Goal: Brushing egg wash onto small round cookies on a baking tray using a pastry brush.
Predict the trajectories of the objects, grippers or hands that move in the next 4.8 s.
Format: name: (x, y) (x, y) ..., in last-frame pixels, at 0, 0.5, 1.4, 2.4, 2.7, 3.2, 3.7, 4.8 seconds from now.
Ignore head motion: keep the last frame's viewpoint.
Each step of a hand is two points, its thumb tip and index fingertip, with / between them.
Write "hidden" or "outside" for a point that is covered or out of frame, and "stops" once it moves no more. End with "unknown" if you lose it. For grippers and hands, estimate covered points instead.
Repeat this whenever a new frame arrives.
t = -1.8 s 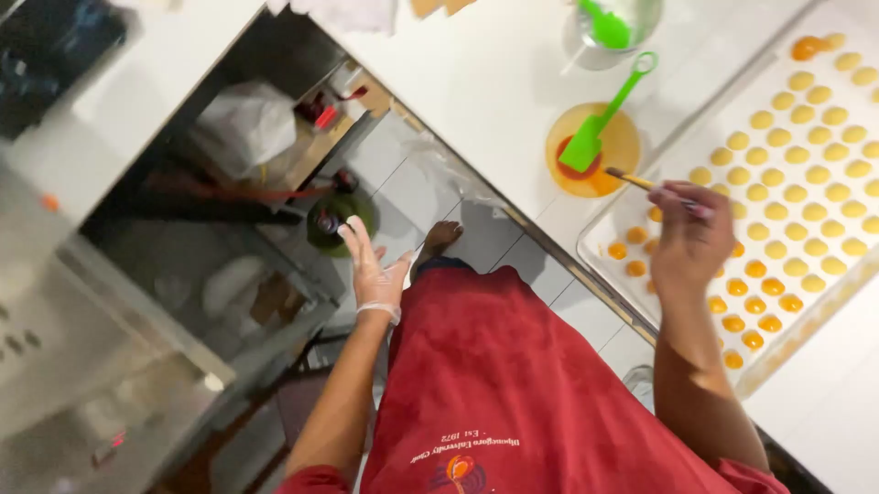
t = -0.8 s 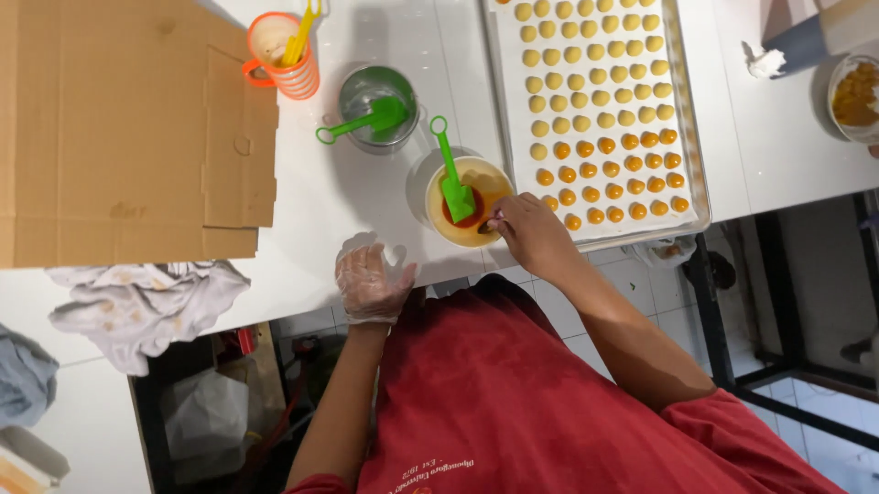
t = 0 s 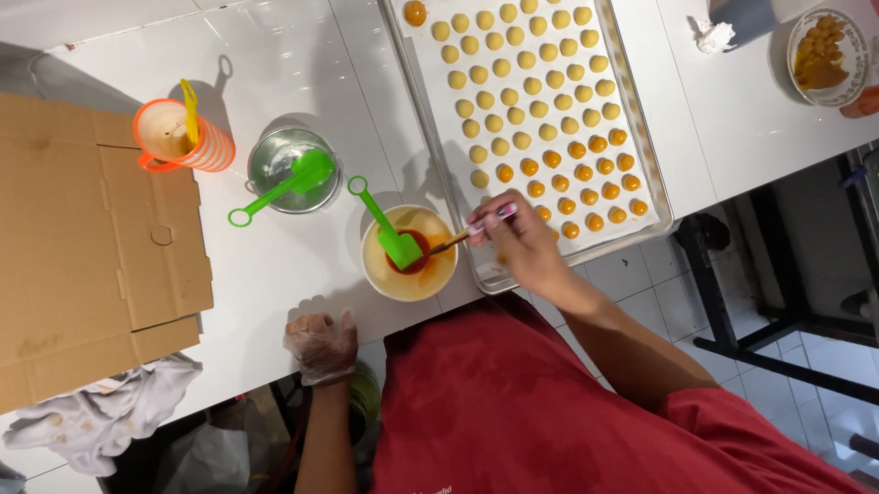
pastry brush with gold ferrule and pink handle: (470, 232) (525, 140) (499, 157) (508, 184) (490, 183) (486, 214) (482, 221) (471, 203)
right hand: (493, 216)/(485, 214) (530, 133)/(545, 115) (503, 153)/(512, 136) (510, 184)/(525, 182) (487, 187)/(494, 182) (478, 221)/(487, 223) (474, 232)/(479, 236) (470, 221)/(464, 220)

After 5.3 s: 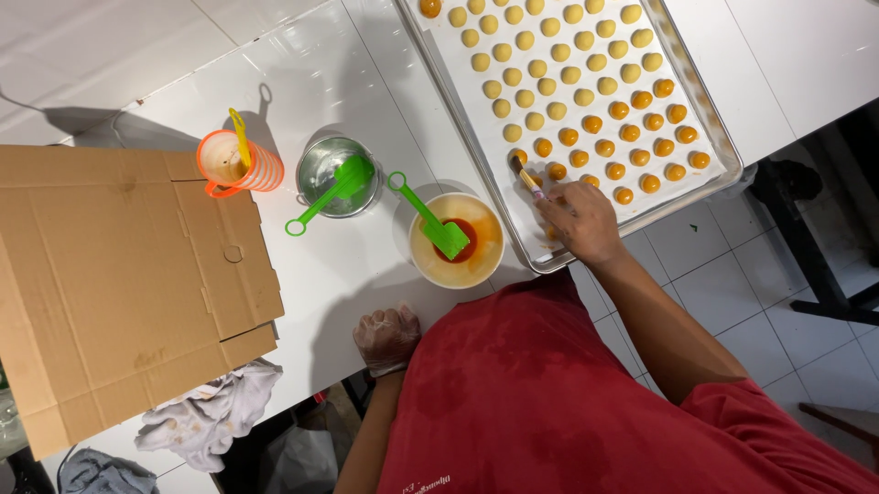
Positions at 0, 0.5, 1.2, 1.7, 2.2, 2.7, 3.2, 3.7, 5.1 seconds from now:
pastry brush with gold ferrule and pink handle: (534, 189) (553, 180) (574, 161) (556, 171) (550, 183) (547, 193) (563, 183) (481, 252) (495, 263)
right hand: (544, 203)/(540, 202) (570, 190)/(560, 192) (586, 171)/(587, 170) (562, 178)/(567, 172) (552, 195)/(558, 190) (544, 200)/(549, 195) (570, 191)/(580, 184) (481, 258)/(479, 254) (488, 267)/(497, 261)

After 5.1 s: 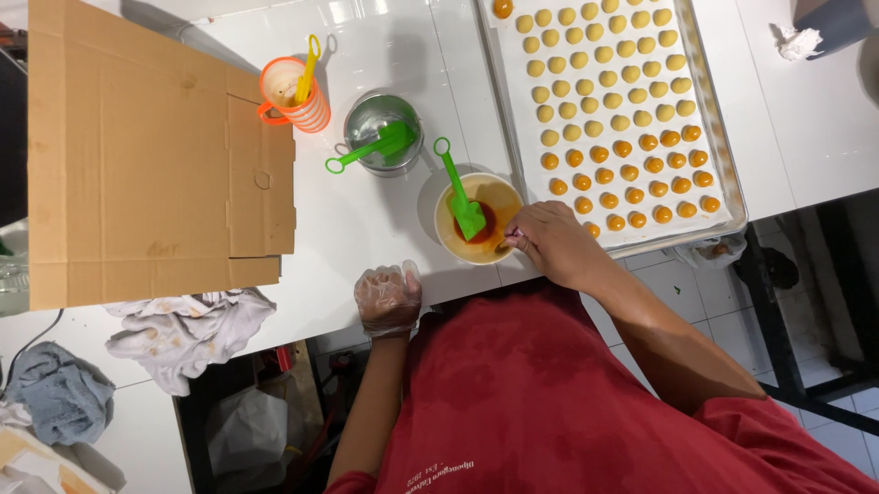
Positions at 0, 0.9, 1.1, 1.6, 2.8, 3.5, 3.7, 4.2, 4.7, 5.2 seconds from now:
pastry brush with gold ferrule and pink handle: (511, 240) (652, 181) (760, 148) (762, 96) (731, 103) (703, 130) (727, 120) (719, 92) (696, 119) (709, 131)
left hand: (412, 268)/(400, 290) (369, 289)/(358, 303) (392, 337)/(341, 316) (363, 293)/(380, 315) (366, 304)/(371, 324) (369, 304)/(375, 319) (365, 304)/(374, 322) (363, 304)/(376, 323) (365, 304)/(374, 323) (358, 307)/(369, 328)
right hand: (504, 242)/(513, 239) (691, 165)/(670, 170) (779, 144)/(781, 141) (775, 96)/(787, 94) (729, 107)/(738, 102) (694, 144)/(704, 141) (723, 128)/(731, 125) (721, 97)/(721, 90) (696, 144)/(696, 135) (715, 149)/(714, 140)

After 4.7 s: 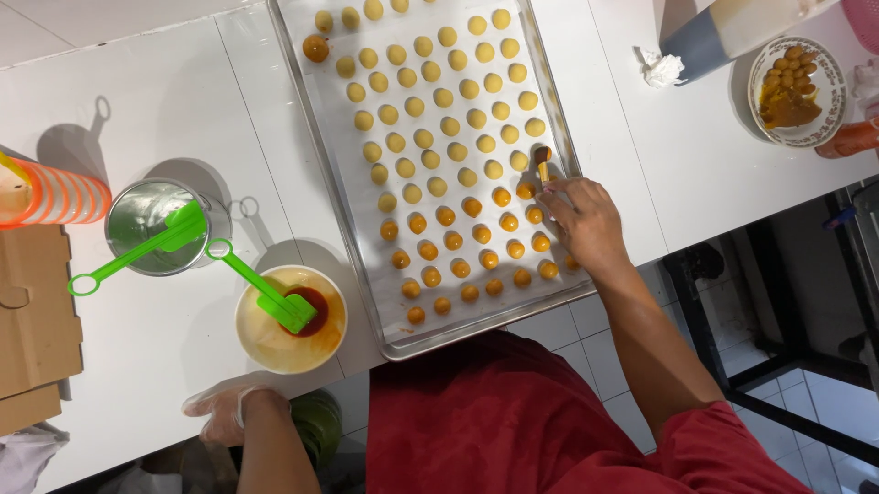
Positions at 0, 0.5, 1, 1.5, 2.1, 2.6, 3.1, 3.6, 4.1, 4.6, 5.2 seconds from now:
pastry brush with gold ferrule and pink handle: (544, 176) (562, 186) (590, 176) (576, 170) (561, 191) (604, 151) (550, 157) (531, 181) (524, 195) (542, 191) (532, 146)
right hand: (548, 202)/(543, 195) (572, 204)/(566, 198) (601, 192)/(600, 186) (579, 182)/(585, 171) (558, 199)/(564, 191) (607, 153)/(612, 146) (547, 160)/(547, 149) (542, 199)/(529, 186) (526, 217)/(517, 207) (545, 203)/(541, 197) (541, 146)/(534, 135)

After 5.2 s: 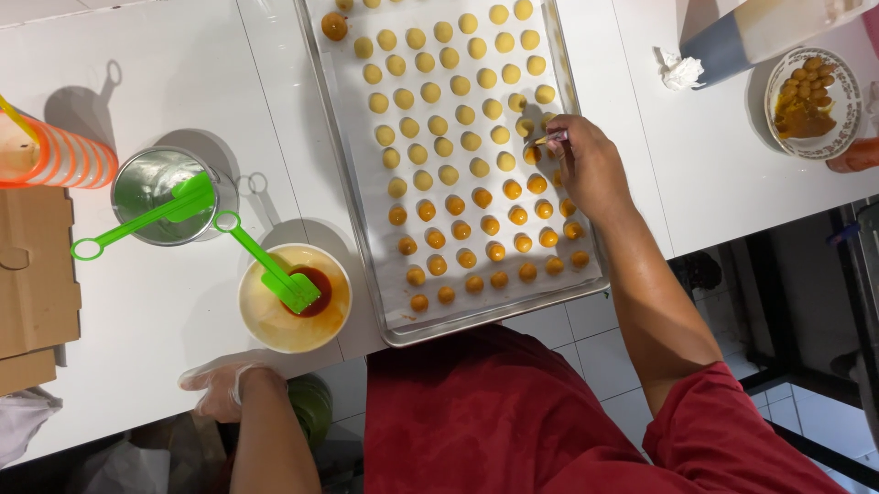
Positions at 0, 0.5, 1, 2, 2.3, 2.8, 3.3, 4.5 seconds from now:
pastry brush with gold ferrule and pink handle: (547, 140) (536, 164) (552, 181) (584, 163) (611, 150) (586, 145) (569, 157) (545, 178)
right hand: (556, 140)/(550, 128) (541, 185)/(533, 177) (572, 204)/(557, 191) (600, 178)/(593, 171) (626, 161)/(626, 153) (595, 144)/(603, 147) (573, 157)/(581, 165) (561, 197)/(555, 189)

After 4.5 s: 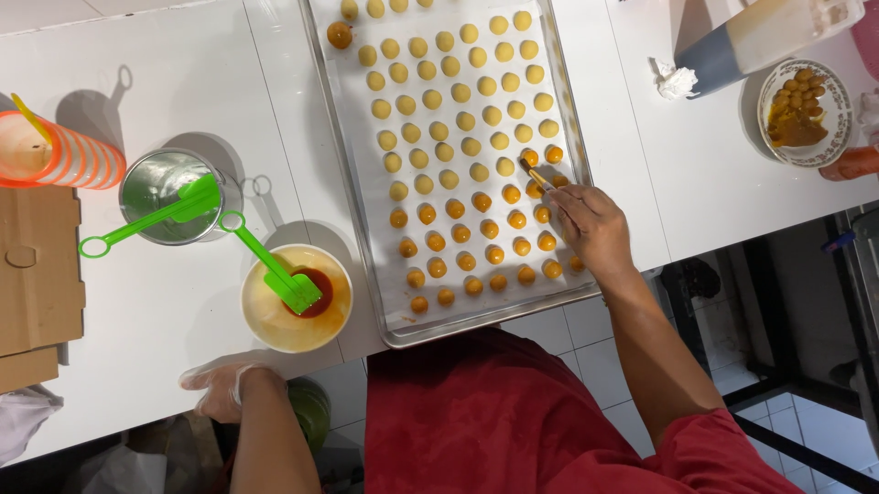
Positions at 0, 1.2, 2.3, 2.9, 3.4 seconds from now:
pastry brush with gold ferrule and pink handle: (544, 182) (551, 172) (562, 160) (568, 137) (539, 139)
right hand: (559, 201)/(553, 193) (575, 180)/(562, 172) (596, 172)/(568, 161) (576, 134)/(589, 133) (536, 138)/(547, 131)

